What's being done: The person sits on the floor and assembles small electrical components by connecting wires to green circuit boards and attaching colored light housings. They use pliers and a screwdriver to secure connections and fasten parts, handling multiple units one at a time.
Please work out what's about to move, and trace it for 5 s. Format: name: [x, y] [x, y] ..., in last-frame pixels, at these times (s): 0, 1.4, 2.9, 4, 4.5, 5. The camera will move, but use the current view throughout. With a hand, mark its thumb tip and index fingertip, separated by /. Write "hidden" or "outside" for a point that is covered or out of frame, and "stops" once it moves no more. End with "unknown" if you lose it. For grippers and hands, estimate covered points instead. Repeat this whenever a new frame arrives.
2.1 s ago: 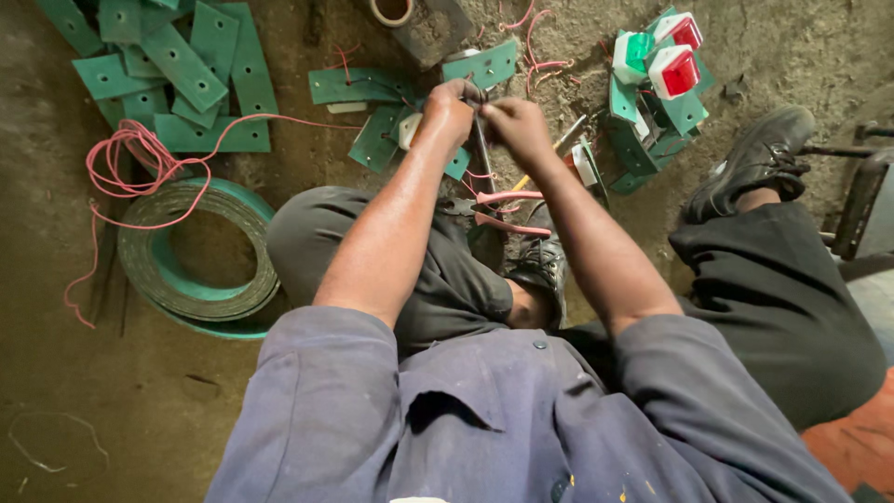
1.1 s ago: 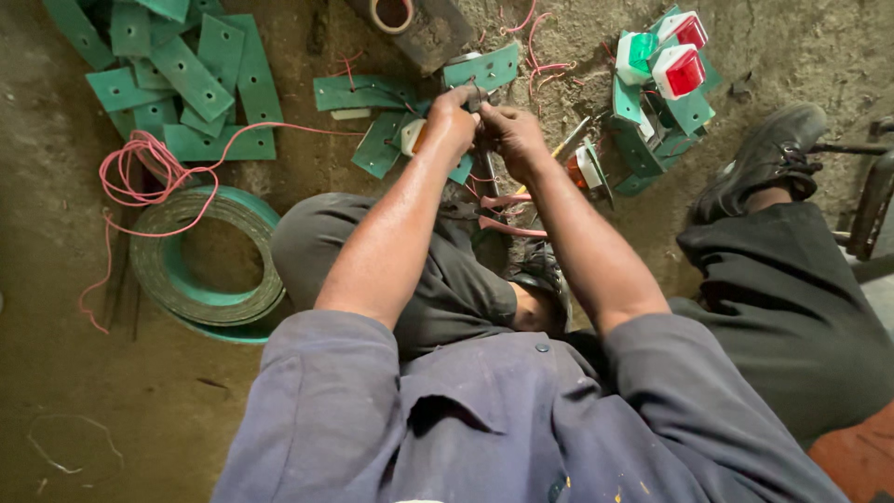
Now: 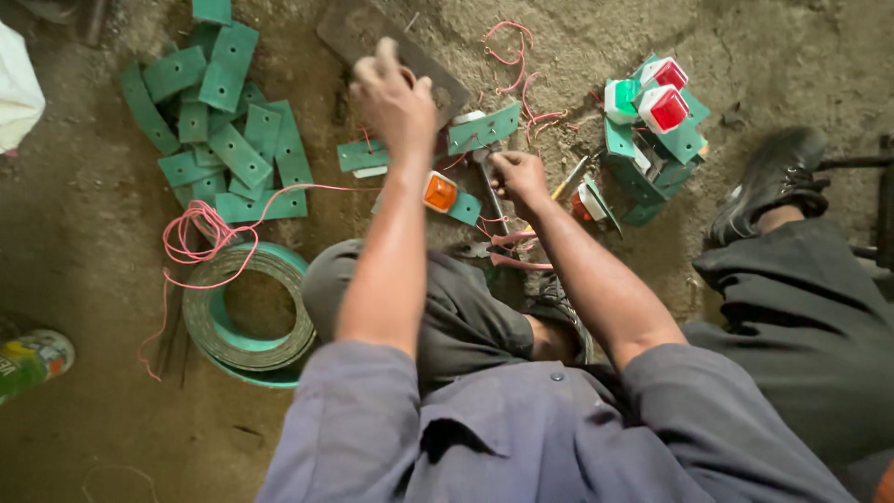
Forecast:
black electrical tape roll: [404, 78] hidden [479, 162] [498, 157] [490, 157] [503, 149]
left hand: [426, 88]/[395, 53] [728, 477]/[858, 331] [487, 174]/[479, 164] [494, 154]/[481, 155] [493, 165]/[485, 161] [501, 139]/[505, 155]
right hand: [494, 158]/[490, 163] [485, 157]/[480, 152] [495, 164]/[494, 161] [488, 178]/[487, 182] [506, 162]/[506, 171] [511, 173]/[508, 172]

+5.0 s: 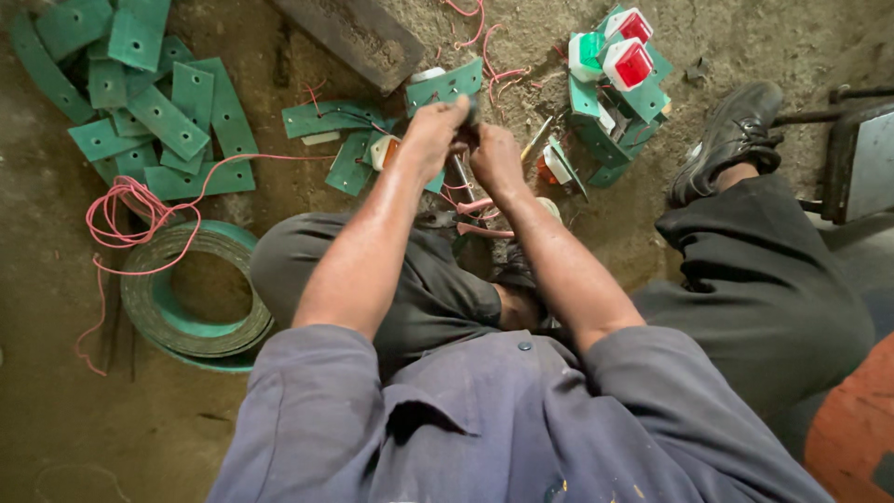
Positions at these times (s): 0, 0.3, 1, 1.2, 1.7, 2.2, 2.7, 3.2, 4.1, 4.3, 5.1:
left hand: [464, 101]/[469, 119] [460, 120]/[464, 121] [467, 102]/[471, 112] [464, 113]/[456, 113] [462, 122]/[452, 130] [464, 112]/[461, 123] [469, 106]/[466, 102] [470, 106]/[469, 118] [461, 145]/[445, 148] [465, 140]/[449, 140] [466, 133]/[447, 131]
right hand: [476, 138]/[473, 137] [466, 131]/[465, 141] [470, 136]/[472, 132] [462, 138]/[461, 137] [471, 125]/[476, 124] [461, 132]/[458, 130] [465, 137]/[461, 124] [467, 135]/[466, 129] [463, 139]/[463, 132] [466, 135]/[468, 134] [459, 125]/[454, 127]

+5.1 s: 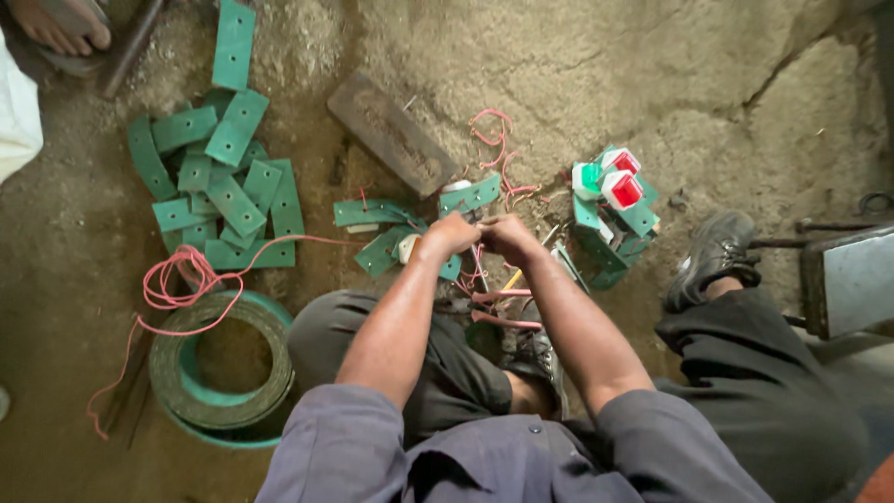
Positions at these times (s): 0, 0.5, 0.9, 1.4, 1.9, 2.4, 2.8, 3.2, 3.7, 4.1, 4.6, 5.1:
green plate with amber light: [469, 196] [470, 196] [454, 189] [475, 196] [464, 214] [462, 253] stops
green plate with green light: [587, 189] [587, 189] [587, 189] [587, 189] [587, 189] [587, 189] [583, 188] [552, 193] [487, 227] [477, 211] stops
left hand: [480, 232]/[462, 229] [487, 217]/[477, 230] [507, 199]/[510, 206] [423, 160]/[420, 169] [427, 151]/[396, 123] [420, 169]/[395, 121] [419, 117]/[383, 77] [463, 160]/[457, 145] [466, 208]/[457, 200] [450, 200]/[448, 196] [469, 208]/[463, 204] [455, 205]/[456, 200]
right hand: [474, 225]/[469, 227] [473, 219]/[468, 218] [473, 217]/[468, 218] [476, 216]/[488, 202] [473, 229]/[481, 226] [479, 239]/[487, 232] [577, 234]/[582, 216] [591, 212]/[583, 206] [507, 229]/[501, 226] [516, 219]/[518, 215] [521, 213]/[515, 204] [508, 191]/[515, 189]

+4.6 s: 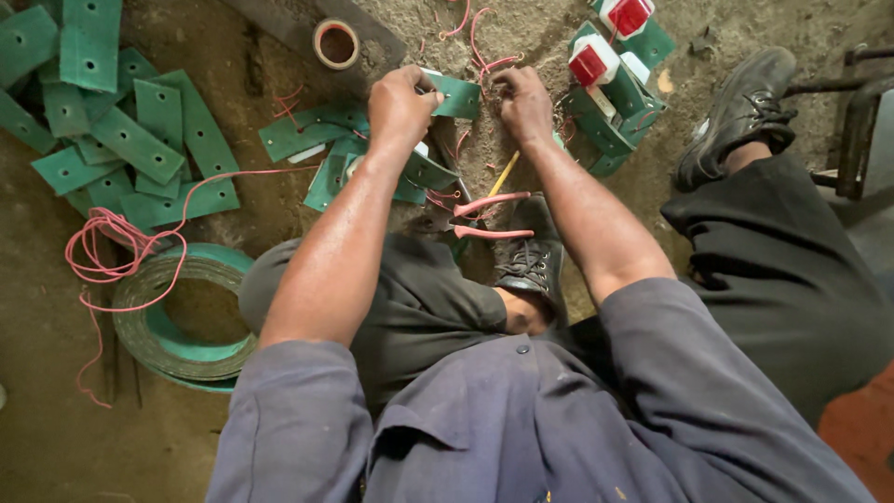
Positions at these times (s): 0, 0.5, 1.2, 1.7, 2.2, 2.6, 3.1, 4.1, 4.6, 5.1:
green plate with green light: [450, 95] [447, 94] [439, 91] [442, 96] [443, 89] [433, 86] [443, 86] stops
short pink wire piece: [489, 70] [483, 62] [432, 134] [425, 166] [425, 150] [422, 153] [431, 134] [443, 138] [445, 146] [450, 147]
left hand: [438, 95]/[430, 90] [421, 94]/[420, 86] [422, 82]/[415, 66] [415, 121]/[411, 113] [414, 93]/[409, 83] [420, 103]/[416, 96] [436, 105]/[439, 104] [451, 121]/[457, 117] stops
right hand: [504, 89]/[496, 77] [486, 60]/[495, 56] [443, 142]/[446, 131] outside [473, 49]/[485, 41] [452, 72]/[455, 69] [466, 115]/[465, 119] stops

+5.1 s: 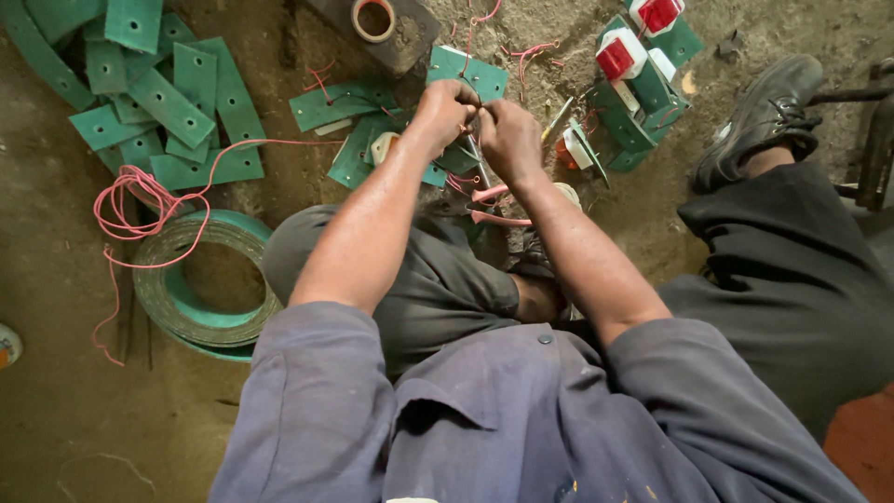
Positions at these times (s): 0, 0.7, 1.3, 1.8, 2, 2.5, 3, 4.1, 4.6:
left hand: [476, 106]/[479, 105] [470, 103]/[475, 98] [473, 98]/[478, 93] [473, 102]/[484, 99] [472, 102]/[480, 97] [467, 99]/[475, 95] [468, 97]/[474, 95] [465, 96]/[469, 96] [474, 123]/[467, 120]
right hand: [484, 111]/[486, 110] [483, 117]/[484, 104] [499, 103]/[493, 96] [485, 105]/[479, 110] [484, 110]/[477, 115] [474, 101]/[466, 109] [468, 111]/[466, 112] [478, 83]/[465, 92] [480, 83]/[470, 99]

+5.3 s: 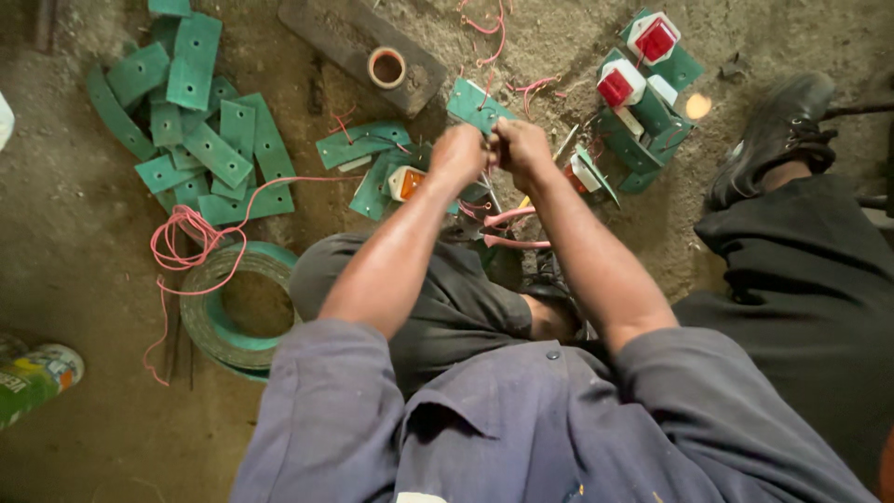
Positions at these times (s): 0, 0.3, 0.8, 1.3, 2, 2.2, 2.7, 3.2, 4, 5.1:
black electrical tape roll: [387, 67] [389, 64] [419, 47] [451, 61] [506, 84] [524, 91] [487, 143] [488, 143] [501, 139] [501, 128]
green plate with green light: [481, 108] [482, 108] [473, 106] [472, 106] [470, 107] [496, 124] [473, 106] [476, 106] [479, 107] [478, 98]
left hand: [493, 154]/[479, 148] [420, 81]/[365, 37] [430, 63]/[400, 30] [561, 174]/[528, 91] [743, 345]/[795, 209] [516, 128]/[516, 93] [482, 157]/[478, 144] [484, 156]/[480, 146] [515, 125]/[500, 132] [502, 122]/[505, 139]
right hand: [501, 121]/[494, 132] [499, 130]/[497, 142] [489, 123]/[487, 139] [483, 127]/[479, 128] [489, 144]/[486, 144] [494, 149]/[492, 149] [498, 145]/[495, 136] [502, 140]/[498, 141] [501, 154]/[500, 165] [504, 135]/[504, 148]

